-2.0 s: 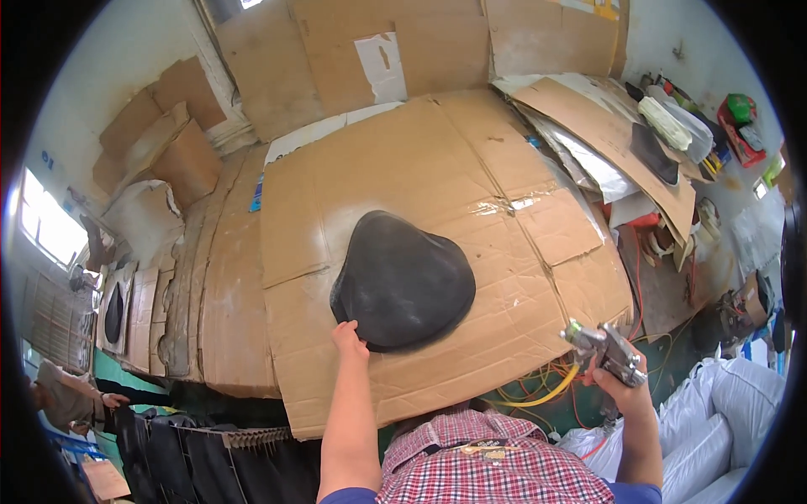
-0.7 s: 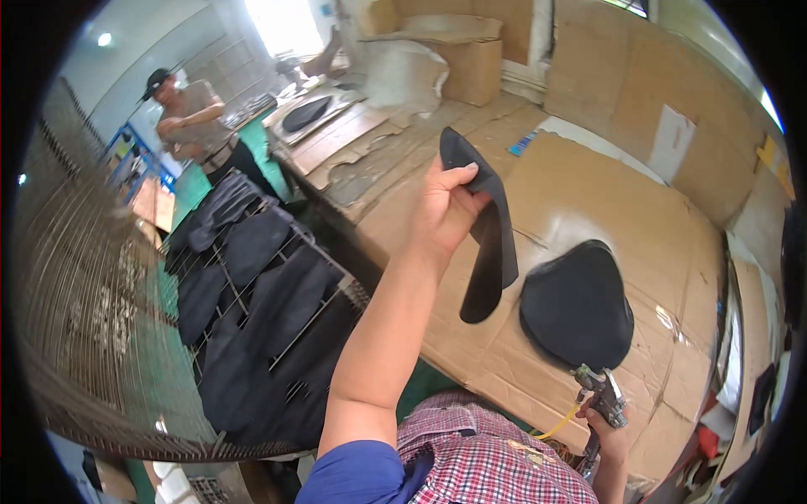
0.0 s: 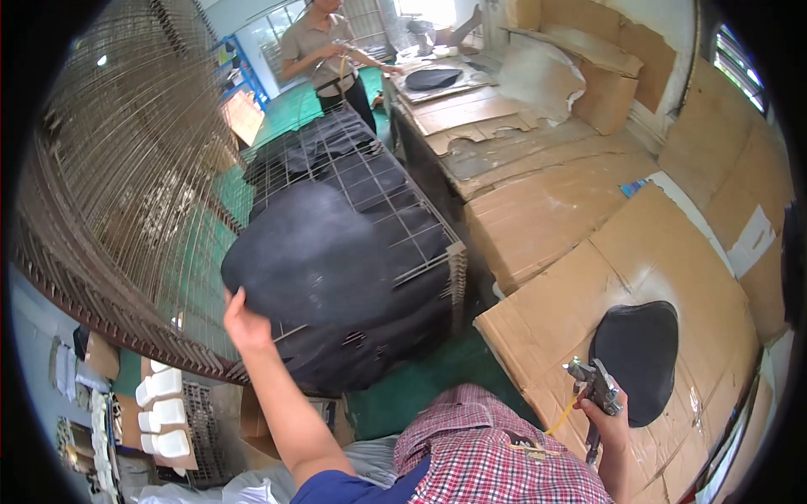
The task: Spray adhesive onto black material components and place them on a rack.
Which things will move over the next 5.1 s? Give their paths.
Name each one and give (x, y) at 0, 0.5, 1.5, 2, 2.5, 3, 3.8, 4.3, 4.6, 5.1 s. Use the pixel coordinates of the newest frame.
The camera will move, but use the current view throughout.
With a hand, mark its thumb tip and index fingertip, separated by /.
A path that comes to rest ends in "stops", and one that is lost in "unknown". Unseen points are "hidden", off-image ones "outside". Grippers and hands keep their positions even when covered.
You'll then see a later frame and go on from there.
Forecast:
metal spray gun: (596, 384) (636, 390) (661, 469) (648, 495) (680, 486) (677, 493) outside (667, 495) (663, 476) (659, 425)
black saddle-shaped material piece: (309, 256) (293, 316) stops
black saddle-shaped material piece: (637, 359) (637, 359) (637, 359) (637, 359) (637, 359) (637, 359) (643, 350) (651, 348) (688, 315) (560, 180)
left hand: (245, 289)/(236, 269) (310, 325)/(291, 321) (567, 285)/(567, 271) (572, 304)/(575, 297) (595, 323)/(599, 312) (601, 322)/(602, 314) (613, 320)/(611, 317) (638, 317)/(638, 309) (696, 258)/(699, 247) (531, 150)/(529, 132)
right hand: (583, 404)/(589, 381) (624, 404)/(634, 379) (646, 471)/(664, 458) (637, 496)/(653, 482) (670, 483)/(685, 473) (662, 496)/(678, 483) outside/(661, 503) (655, 495)/(671, 484) (649, 479)/(664, 467) (642, 435)/(655, 413)

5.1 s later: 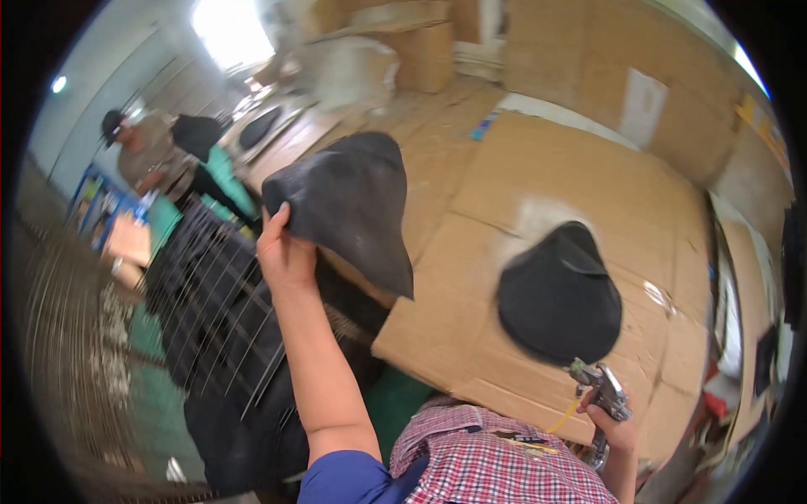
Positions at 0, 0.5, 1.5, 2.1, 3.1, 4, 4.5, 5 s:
metal spray gun: (603, 389) (546, 380) (617, 459) (611, 466) (636, 462) (664, 460) (657, 446) (640, 416)
black saddle-shaped material piece: (351, 202) (247, 350) stops
black saddle-shaped material piece: (560, 297) (560, 297) (560, 297) (560, 297) (560, 297) (577, 287) (590, 277) (604, 202)
left hand: (283, 209)/(278, 187) (245, 405)/(236, 407) (402, 261)/(382, 245) (408, 271)/(391, 255) (504, 297)/(499, 282) (510, 287)/(507, 285) (544, 267)/(539, 249) (577, 123)/(572, 105)
right hand: (586, 410)/(592, 377) (541, 402)/(538, 367) (602, 473)/(621, 443) (590, 482)/(613, 450) (616, 474)/(639, 444) (641, 471)/(663, 446) (637, 458)/(656, 432) (621, 429)/(633, 407)

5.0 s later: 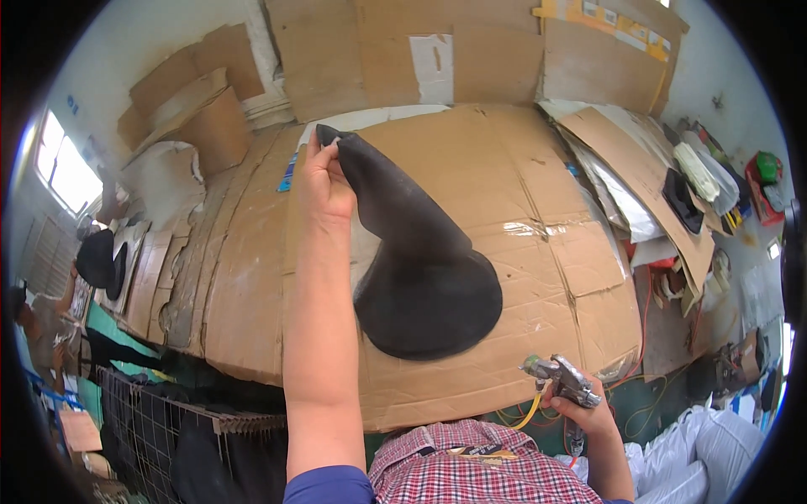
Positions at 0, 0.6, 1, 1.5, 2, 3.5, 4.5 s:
metal spray gun: (565, 379) (452, 401) (355, 457) (308, 485) (531, 411) (593, 419) (595, 402)
black saddle-shaped material piece: (401, 205) (199, 341) (111, 466) outside stops
left hand: (332, 145)/(322, 128) (131, 330)/(122, 322) (102, 471)/(92, 470) outside (179, 413)/(173, 416) (270, 368)/(259, 364) (370, 321)/(363, 315)
right hand: (551, 403)/(552, 375) (459, 421)/(450, 392) (386, 455)/(371, 430) (345, 478)/(329, 455) (510, 432)/(517, 395) (570, 438)/(584, 402) (586, 420)/(587, 382)

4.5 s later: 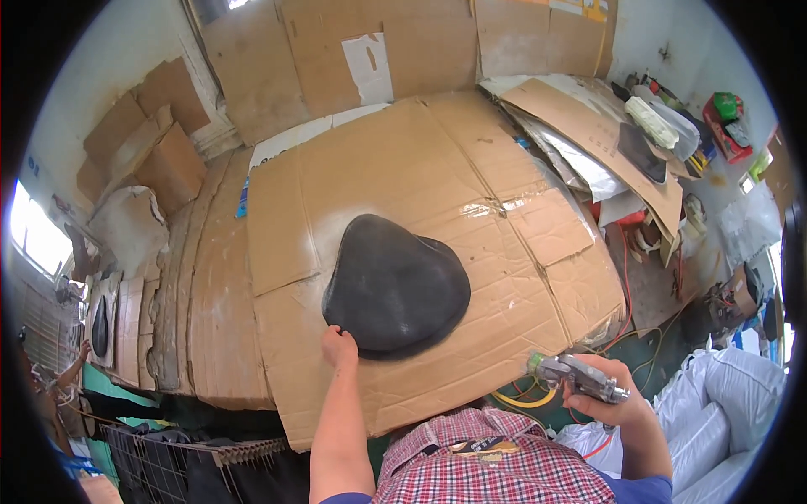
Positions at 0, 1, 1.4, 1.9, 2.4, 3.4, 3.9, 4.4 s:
metal spray gun: (580, 377) (603, 401) (587, 356) (421, 302) (413, 310) (423, 421) hidden hidden
black saddle-shaped material piece: (396, 287) (395, 290) (393, 274) (387, 237) (153, 233) outside (148, 492) outside
left hand: (344, 334)/(336, 329) (349, 335)/(337, 335) (356, 301)/(343, 285) (326, 204)/(317, 191) (100, 259)/(94, 226) outside outside outside
right hand: (574, 397)/(567, 358) (597, 426)/(592, 387) (576, 382)/(571, 344) (419, 323)/(417, 316) (417, 326)/(416, 320) (237, 459)/(227, 448) (108, 439)/(101, 437) (117, 447)/(109, 445)

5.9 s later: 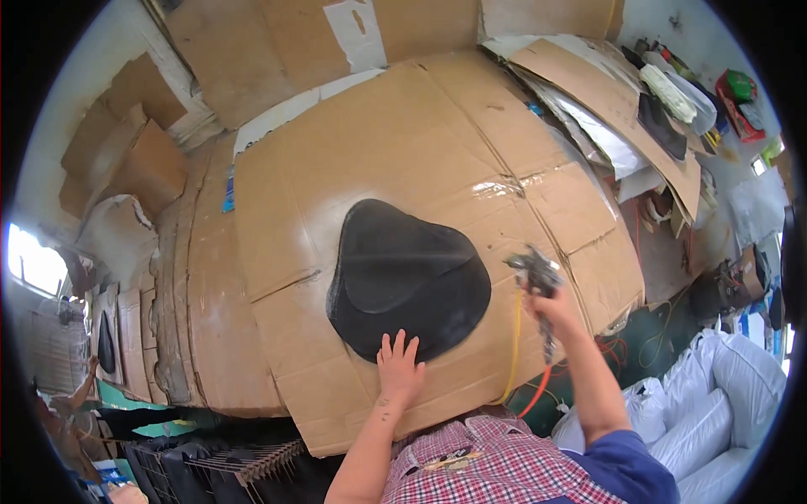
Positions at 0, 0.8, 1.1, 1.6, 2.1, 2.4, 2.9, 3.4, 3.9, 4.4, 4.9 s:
metal spray gun: (537, 273) (569, 408) (573, 433) (575, 441) (607, 436) (591, 405) (624, 384) (624, 391) (647, 358) (635, 359) (413, 300)
black saddle-shaped material piece: (407, 281) (407, 281) (407, 281) (407, 281) (407, 281) (407, 281) (407, 281) (407, 281) (408, 285) (408, 280) (407, 237)
left hand: (421, 363)/(415, 337) (421, 370)/(414, 346) (389, 379)/(383, 363) (338, 398)/(329, 390) (333, 398)/(325, 389) (336, 393)/(329, 384) (354, 351)/(344, 341) (352, 327)/(345, 326) (356, 328)/(347, 328) (369, 325)/(357, 312) (373, 240)/(364, 221)
right hand: (529, 305)/(529, 276) (548, 462)/(550, 426) (548, 491)/(552, 454) outside/(536, 479) outside/(576, 470) (542, 493)/(555, 451) (603, 454)/(610, 406) (616, 441)/(619, 393) (638, 407)/(643, 358) (636, 396)/(631, 353) (419, 316)/(409, 315)

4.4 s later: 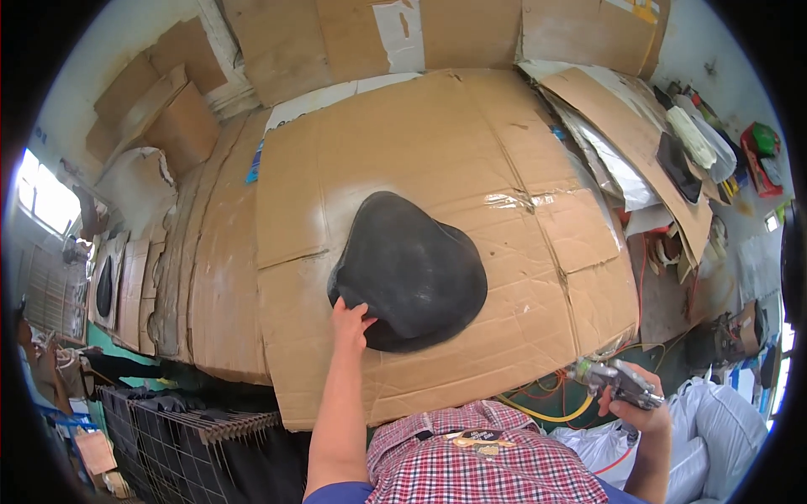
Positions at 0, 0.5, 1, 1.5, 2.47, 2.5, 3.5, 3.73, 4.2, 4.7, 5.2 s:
metal spray gun: (618, 382) (410, 287) (415, 277) (419, 332) hidden hidden (421, 302) (420, 293) (518, 357) (530, 413) (419, 321)
black saddle-shaped material piece: (410, 270) (414, 225) (225, 255) (139, 480) hidden hidden hidden hidden hidden hidden hidden
black saddle-shaped material piece: hidden (387, 309) (387, 309) (387, 309) (387, 309) (387, 309) (387, 309) (387, 309) (387, 309) (398, 284) (404, 268)
left hand: (365, 306)/(356, 292) (382, 220)/(377, 203) (160, 262)/(164, 231) (120, 461)/(105, 434) unknown
right hand: (611, 409)/(611, 365) (413, 303)/(405, 301) (415, 283)/(410, 289) (414, 342)/(414, 329) unknown

